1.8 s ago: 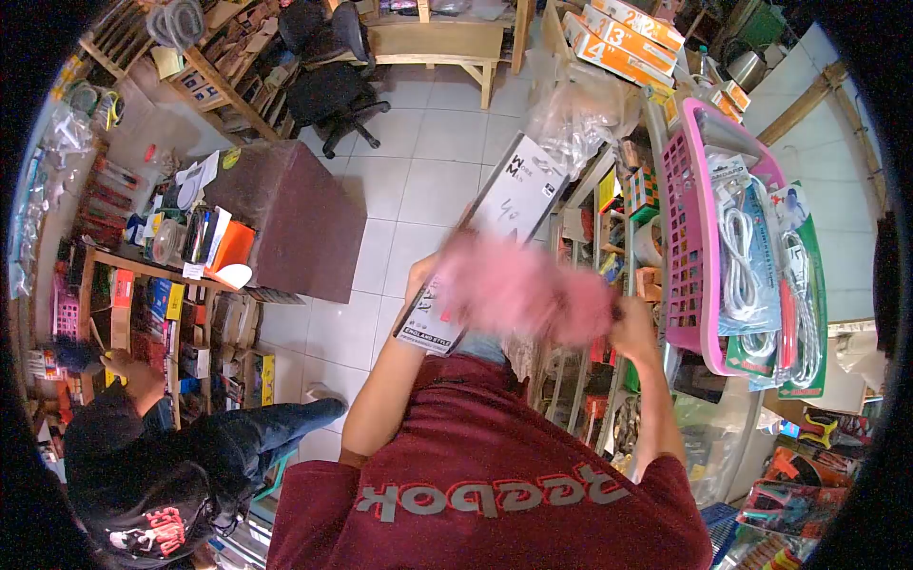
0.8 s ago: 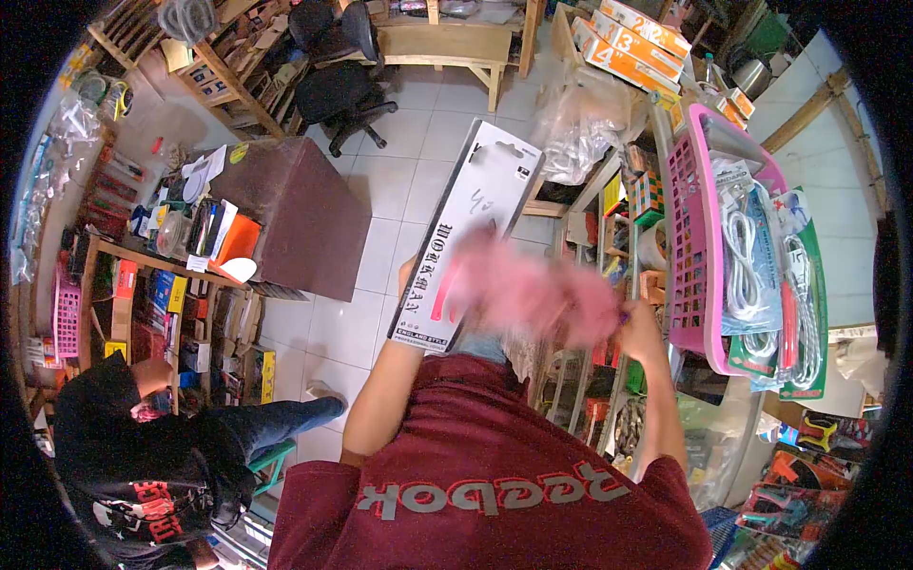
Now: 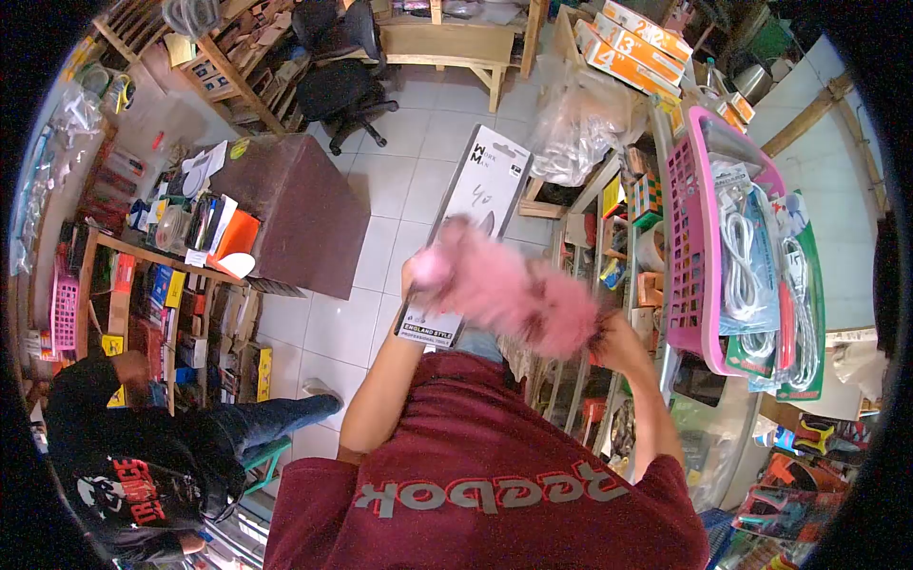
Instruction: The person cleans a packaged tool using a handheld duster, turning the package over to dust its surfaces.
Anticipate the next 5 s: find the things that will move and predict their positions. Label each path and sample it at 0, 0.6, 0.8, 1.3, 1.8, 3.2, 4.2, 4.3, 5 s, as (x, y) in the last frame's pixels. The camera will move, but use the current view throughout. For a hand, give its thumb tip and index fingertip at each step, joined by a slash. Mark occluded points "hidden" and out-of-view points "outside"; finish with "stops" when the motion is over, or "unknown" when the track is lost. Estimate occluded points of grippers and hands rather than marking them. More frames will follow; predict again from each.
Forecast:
pink feather duster: (508, 291) (521, 277) (535, 273) (521, 284) (559, 247) (568, 284) (574, 302) (576, 298) (585, 329)
packaged red-handled pruning shears: (465, 237) (470, 238) (466, 237) (465, 234) (448, 223) (824, 467) (834, 446) (833, 441) (827, 441)
left hand: (436, 248)/(455, 244) (439, 247)/(466, 238) (434, 244)/(459, 235) (432, 234)/(460, 224) (371, 219)/(458, 198) unknown
right hand: (585, 338)/(578, 323) (595, 336)/(585, 329) (606, 323)/(600, 312) (599, 332)/(594, 322) (610, 317)/(605, 312) (608, 344)/(606, 335) (610, 348)/(606, 334) (612, 348)/(608, 332) (604, 331)/(598, 312)

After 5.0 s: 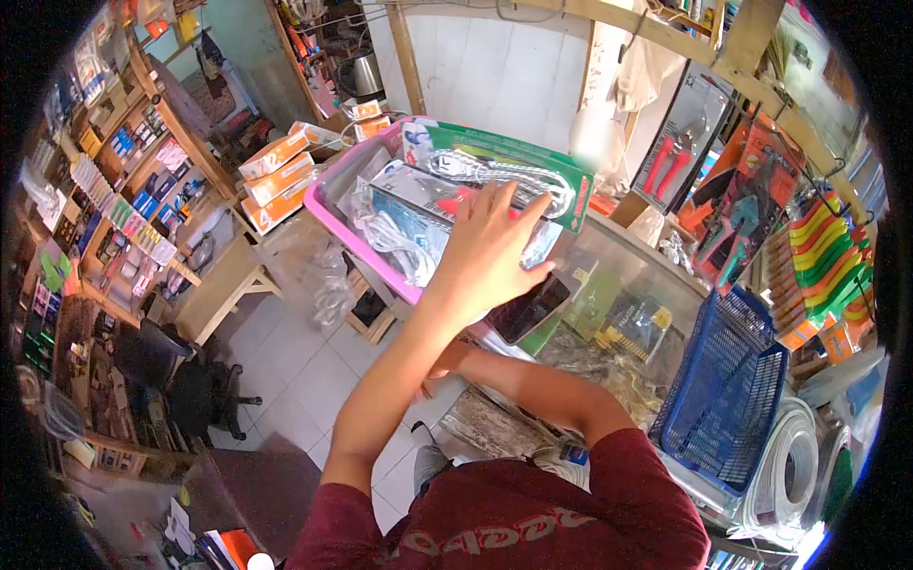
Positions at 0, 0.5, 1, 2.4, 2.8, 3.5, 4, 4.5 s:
pink feather duster: (425, 388) (414, 386) (379, 396) (319, 338) (322, 352) (319, 326) (333, 417) (326, 365)
packaged red-handled pruning shears: (439, 198) (436, 200) (267, 300) (360, 383) (357, 385) (280, 393) (274, 385) (273, 375)
left hand: (547, 253)/(552, 194) (505, 241)/(525, 224) (151, 373)/(153, 344) (329, 413)/(327, 398) (323, 410)/(321, 396) (271, 441)/(278, 418) (244, 462)/(261, 427) (243, 451)/(255, 417)
right hand: (435, 374)/(420, 368) (438, 363)/(418, 356) (433, 371)/(428, 366) (399, 355)/(385, 321) (401, 360)/(389, 327) (387, 362)/(387, 353) (408, 388)/(401, 379) (402, 381)/(396, 376)

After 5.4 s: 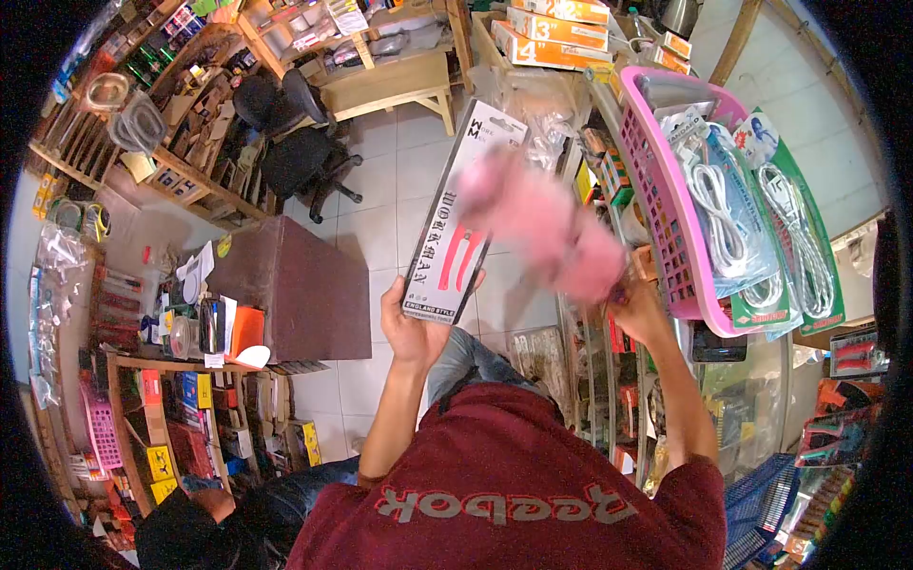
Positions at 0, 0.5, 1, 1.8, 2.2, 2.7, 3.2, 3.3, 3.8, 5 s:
pink feather duster: (542, 228) (528, 264) (500, 329) (562, 199) (504, 289) (533, 231) (524, 243) (510, 265) (512, 257) (494, 318)
packaged red-handled pruning shears: (464, 214) (459, 210) (455, 217) (488, 245) (488, 222) (477, 220) (464, 227) (466, 228) (469, 238) (461, 218)
left hand: (394, 277)/(435, 246) (381, 283)/(422, 252) (378, 297)/(417, 267) (419, 318)/(459, 281) (412, 315)/(452, 280) (404, 301)/(444, 255) (390, 299)/(428, 267) (396, 297)/(431, 265) (401, 291)/(435, 263) (394, 286)/(426, 261)
right hand: (610, 301)/(603, 286) (609, 304)/(608, 290) (604, 321)/(600, 307) (597, 301)/(594, 284) (597, 319)/(591, 307) (594, 309)/(589, 306) (602, 315)/(597, 309) stops

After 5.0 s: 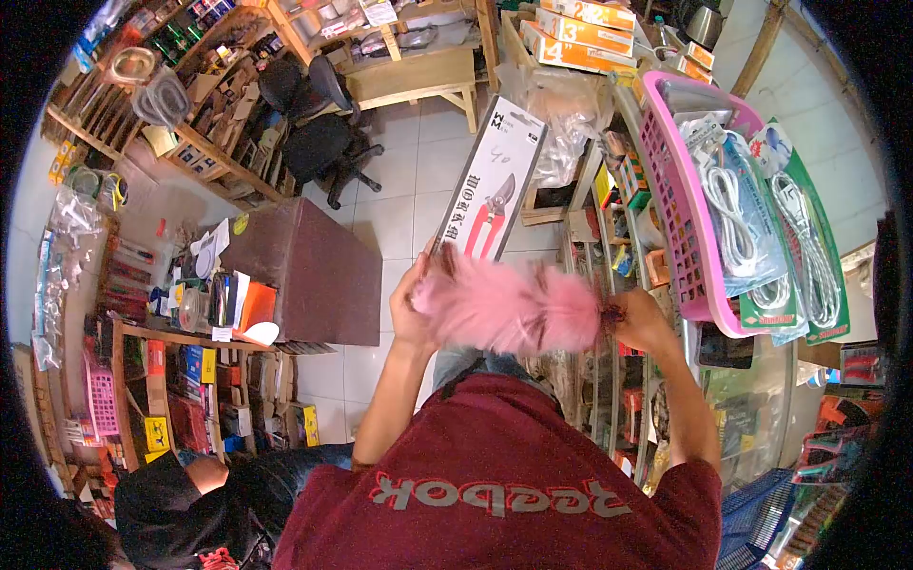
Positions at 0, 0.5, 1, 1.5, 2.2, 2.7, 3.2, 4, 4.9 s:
pink feather duster: (508, 305) (519, 250) (505, 296) (535, 236) (507, 304) (534, 241) (515, 318) (529, 271) (553, 222)
packaged red-handled pruning shears: (485, 199) (479, 206) (483, 199) (488, 204) (473, 198) (456, 202) (451, 220) (470, 230) (454, 263)
left hand: (415, 260)/(448, 239) (417, 257)/(450, 234) (415, 255)/(449, 230) (426, 255)/(458, 227) (410, 254)/(442, 230) (399, 261)/(430, 229) (417, 314)/(424, 234) (426, 297)/(445, 250) (413, 348)/(438, 268)
right hand: (610, 311)/(608, 306) (599, 321)/(599, 304) (607, 317)/(604, 304) (613, 316)/(604, 300) (605, 323)/(604, 314) (615, 316)/(610, 305) (618, 324)/(620, 316) (627, 304)/(627, 300) (613, 311)/(612, 309)

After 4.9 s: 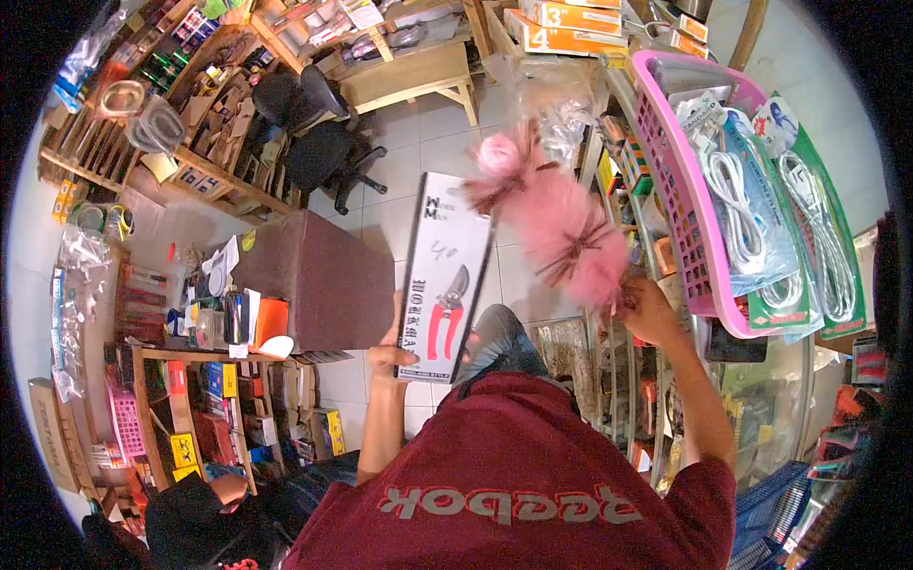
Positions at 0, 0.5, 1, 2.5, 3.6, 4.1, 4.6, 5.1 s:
pink feather duster: (549, 221) (583, 195) (511, 296) (538, 247) (640, 478) (603, 510) (589, 545) (606, 533)
packaged red-handled pruning shears: (444, 278) (454, 297) (471, 302) (476, 311) (649, 433) (633, 469) (647, 488) (649, 500)
left hand: (408, 366)/(428, 283) (420, 383)/(425, 288) (436, 386)/(444, 296) (444, 377)/(450, 285) (642, 409)/(647, 420) (618, 444)/(636, 460) (631, 464)/(652, 477) (630, 466)/(654, 480)
right hand: (617, 311)/(616, 308) (621, 306)/(618, 301) (621, 315)/(618, 306) (622, 306)/(619, 299) (551, 499)/(549, 499) (522, 461)/(525, 460) (540, 467)/(545, 462) (545, 463)/(550, 460)

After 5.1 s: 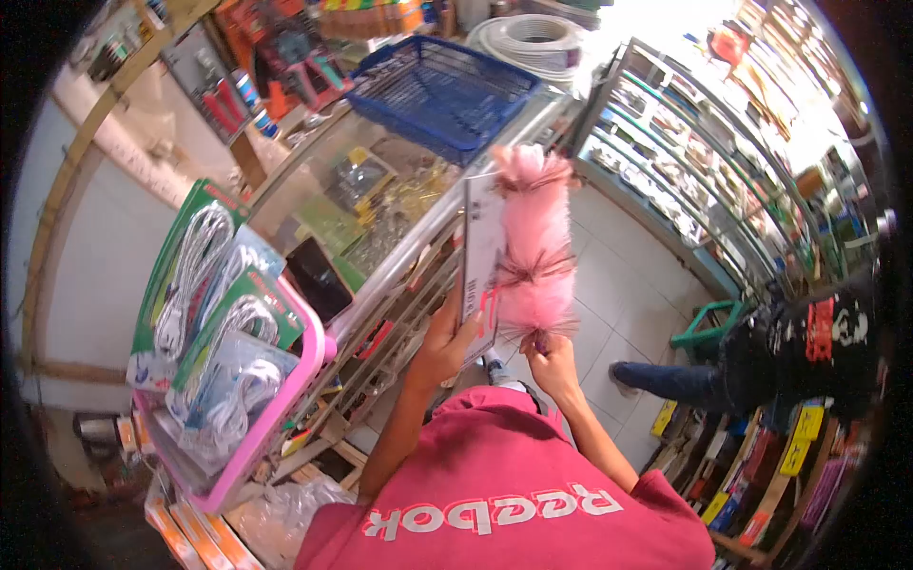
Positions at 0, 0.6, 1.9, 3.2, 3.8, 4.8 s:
pink feather duster: (535, 242) (477, 263) (430, 287) (465, 261) (495, 244) (498, 239)
packaged red-handled pruning shears: (485, 264) (453, 260) (418, 262) (446, 275) (447, 274) (459, 280)
left hand: (477, 315)/(468, 276) (457, 315)/(453, 280) (431, 318)/(424, 287) (433, 307)/(425, 276) (436, 310)/(434, 276) (449, 319)/(442, 283)
right hand: (533, 353)/(528, 351) (517, 350)/(512, 349) (505, 334)/(503, 326) (517, 336)/(515, 333) stops

